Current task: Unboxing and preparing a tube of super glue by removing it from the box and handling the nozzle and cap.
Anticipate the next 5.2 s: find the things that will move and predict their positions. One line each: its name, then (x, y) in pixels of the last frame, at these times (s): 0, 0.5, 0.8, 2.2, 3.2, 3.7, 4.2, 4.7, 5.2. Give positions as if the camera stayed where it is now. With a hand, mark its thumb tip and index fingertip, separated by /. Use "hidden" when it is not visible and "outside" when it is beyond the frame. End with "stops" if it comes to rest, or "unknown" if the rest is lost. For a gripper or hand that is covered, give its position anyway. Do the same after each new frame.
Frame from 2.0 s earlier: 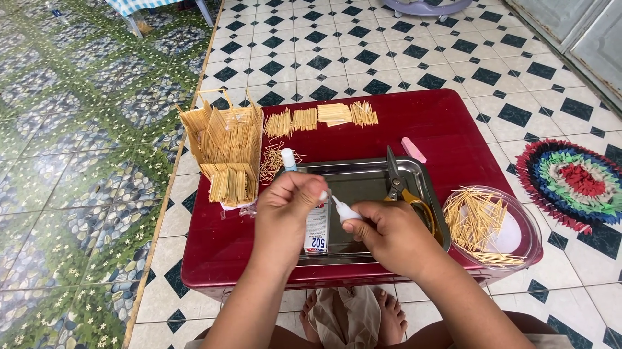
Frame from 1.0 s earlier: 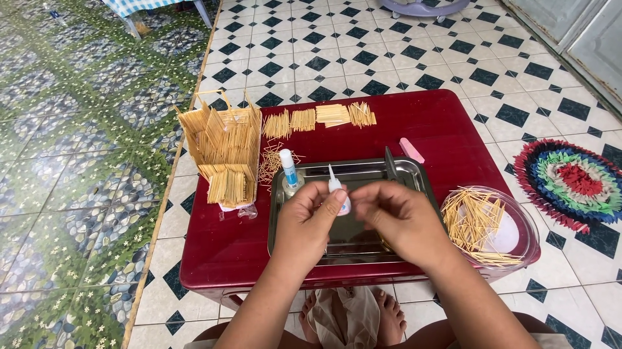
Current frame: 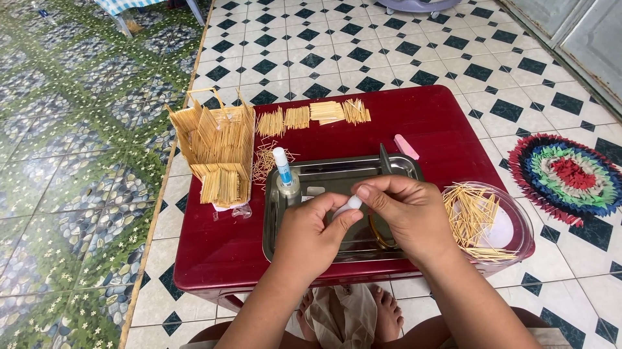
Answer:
small white super glue bottle: (350, 206) (350, 204) (349, 203) (361, 213) (355, 214) (346, 204) (357, 209) stops
left hand: (355, 214)/(354, 209) (355, 212)/(353, 209) (355, 211)/(354, 210) (358, 213)/(368, 216) (351, 214)/(364, 211) (349, 210)/(347, 210) (356, 216)/(362, 214) stops
right hand: (363, 190)/(359, 189) (391, 168)/(382, 172) (375, 177)/(367, 172) (371, 182)/(363, 185) (365, 196)/(357, 189) (358, 200)/(358, 190) (362, 188)/(357, 178) (363, 191)/(362, 183) (363, 192)/(358, 190)

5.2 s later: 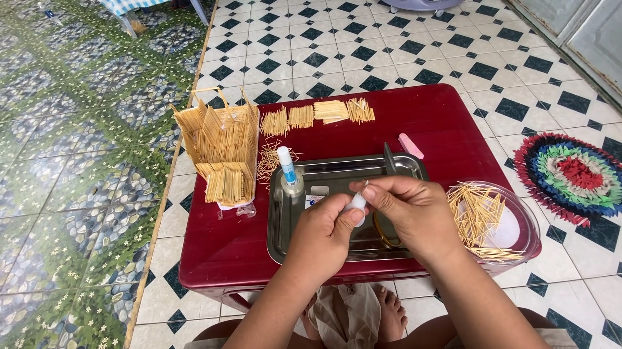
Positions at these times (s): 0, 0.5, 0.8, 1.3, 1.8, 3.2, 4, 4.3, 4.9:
small white super glue bottle: (357, 205) (352, 203) (350, 207) (358, 224) (355, 209) (343, 197) (352, 204) (362, 222) (362, 207)
left hand: (357, 210)/(363, 212) (359, 210)/(359, 210) (355, 209)/(347, 208) (358, 220)/(368, 230) (356, 208)/(367, 214) (345, 202)/(349, 210) (361, 214)/(362, 219) (357, 215)/(370, 224) (364, 215)/(373, 223)
right hand: (367, 190)/(363, 188) (364, 204)/(359, 190) (353, 199)/(358, 191) (369, 212)/(361, 201) (375, 192)/(362, 187) (372, 194)/(377, 192) (365, 203)/(361, 191) (367, 211)/(356, 202) (362, 209)/(354, 198)

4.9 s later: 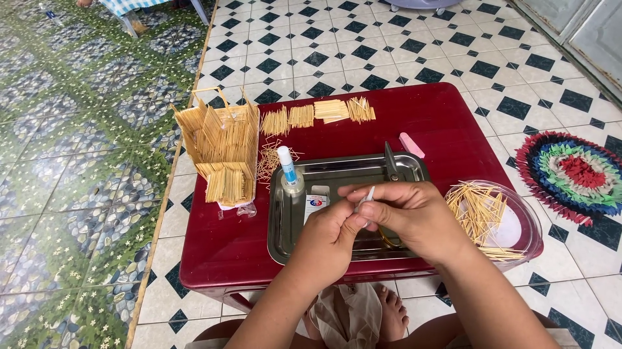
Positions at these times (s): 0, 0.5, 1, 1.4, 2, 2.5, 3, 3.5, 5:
small white super glue bottle: (362, 207) (355, 204) (359, 208) (363, 214) (368, 228) (358, 205) (361, 212) (355, 210) (357, 207)
left hand: (364, 214)/(372, 222) (356, 209)/(368, 214) (359, 213)/(369, 217) (366, 219)/(375, 226) (362, 226)/(374, 243) (359, 217)/(363, 222) (364, 220)/(373, 222) (361, 215)/(369, 223) (361, 214)/(370, 227)
right hand: (361, 208)/(353, 197) (364, 200)/(362, 187) (362, 194)/(359, 187) (371, 192)/(365, 191) (380, 198)/(371, 198) (369, 187)/(366, 184) (370, 192)/(364, 191) (364, 198)/(362, 190) (369, 186)/(365, 179)

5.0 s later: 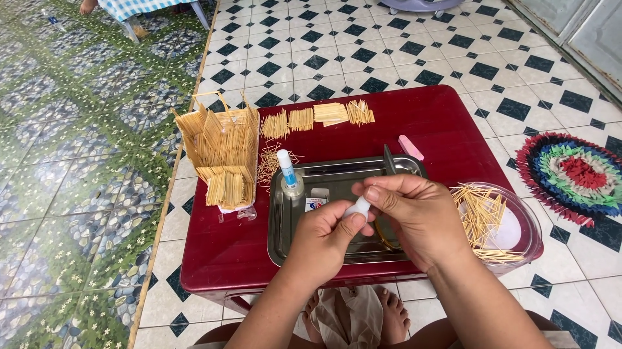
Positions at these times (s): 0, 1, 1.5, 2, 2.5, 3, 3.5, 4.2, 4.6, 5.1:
small white super glue bottle: (359, 209) (347, 201) (328, 187) (336, 196) (342, 197) (340, 197) (344, 199) (363, 213) (353, 206) (346, 200)
left hand: (363, 216)/(371, 229) (350, 207)/(362, 210) (332, 195)/(345, 194) (341, 203)/(353, 200) (346, 206)/(358, 203) (344, 205)/(356, 204) (347, 205)/(358, 206) (365, 221)/(377, 224) (354, 212)/(367, 217) (346, 204)/(358, 210)
right hand: (371, 188)/(367, 181) (401, 165)/(391, 212) outside outside (508, 140)/(520, 135) unknown

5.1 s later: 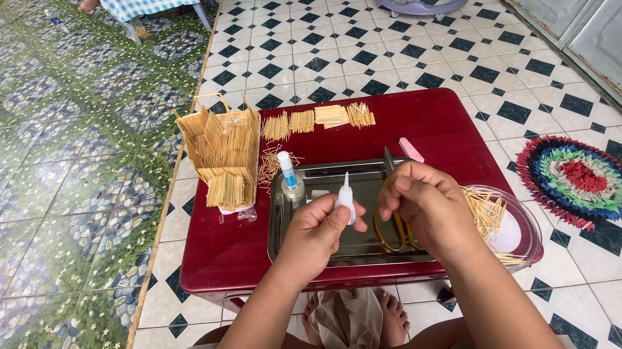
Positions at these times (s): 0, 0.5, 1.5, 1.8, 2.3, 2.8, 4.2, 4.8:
small white super glue bottle: (345, 202) (343, 201) (348, 198) (353, 197) (363, 195) (363, 195) (361, 197) (350, 210)
small translucent glue cap: hidden hidden hidden hidden (325, 219) (318, 213) (331, 194) (334, 191)
left hand: (345, 205)/(358, 212) (344, 206)/(358, 209) (348, 207)/(358, 205) (347, 213)/(357, 202) (328, 219)/(329, 163) (303, 191)/(315, 175) (325, 194)/(323, 180) (326, 191)/(325, 181)
right hand: (396, 178)/(390, 194) (420, 168)/(406, 170) (356, 213)/(350, 188) (352, 206)/(348, 195) (364, 195)/(359, 188) (361, 202)/(366, 190) (364, 207)/(366, 193) (355, 219)/(351, 208)

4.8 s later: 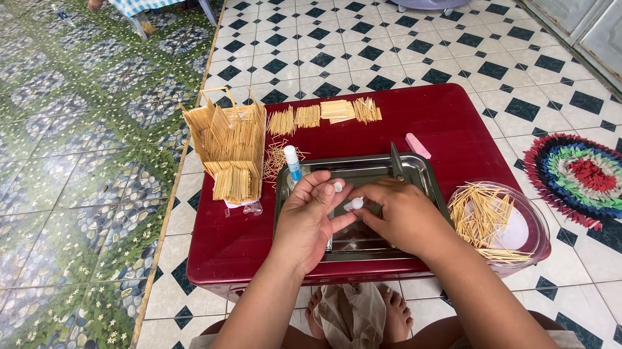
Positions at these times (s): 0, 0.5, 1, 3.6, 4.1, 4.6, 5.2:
small white super glue bottle: (354, 205) (349, 209) (348, 217) (340, 222) stops
left hand: (330, 186)/(328, 175) (331, 187)/(330, 179) (336, 189)/(339, 184) (324, 184)/(332, 194) stops
right hand: (358, 214)/(355, 203) (353, 225)/(348, 196) (357, 202)/(349, 192) unknown

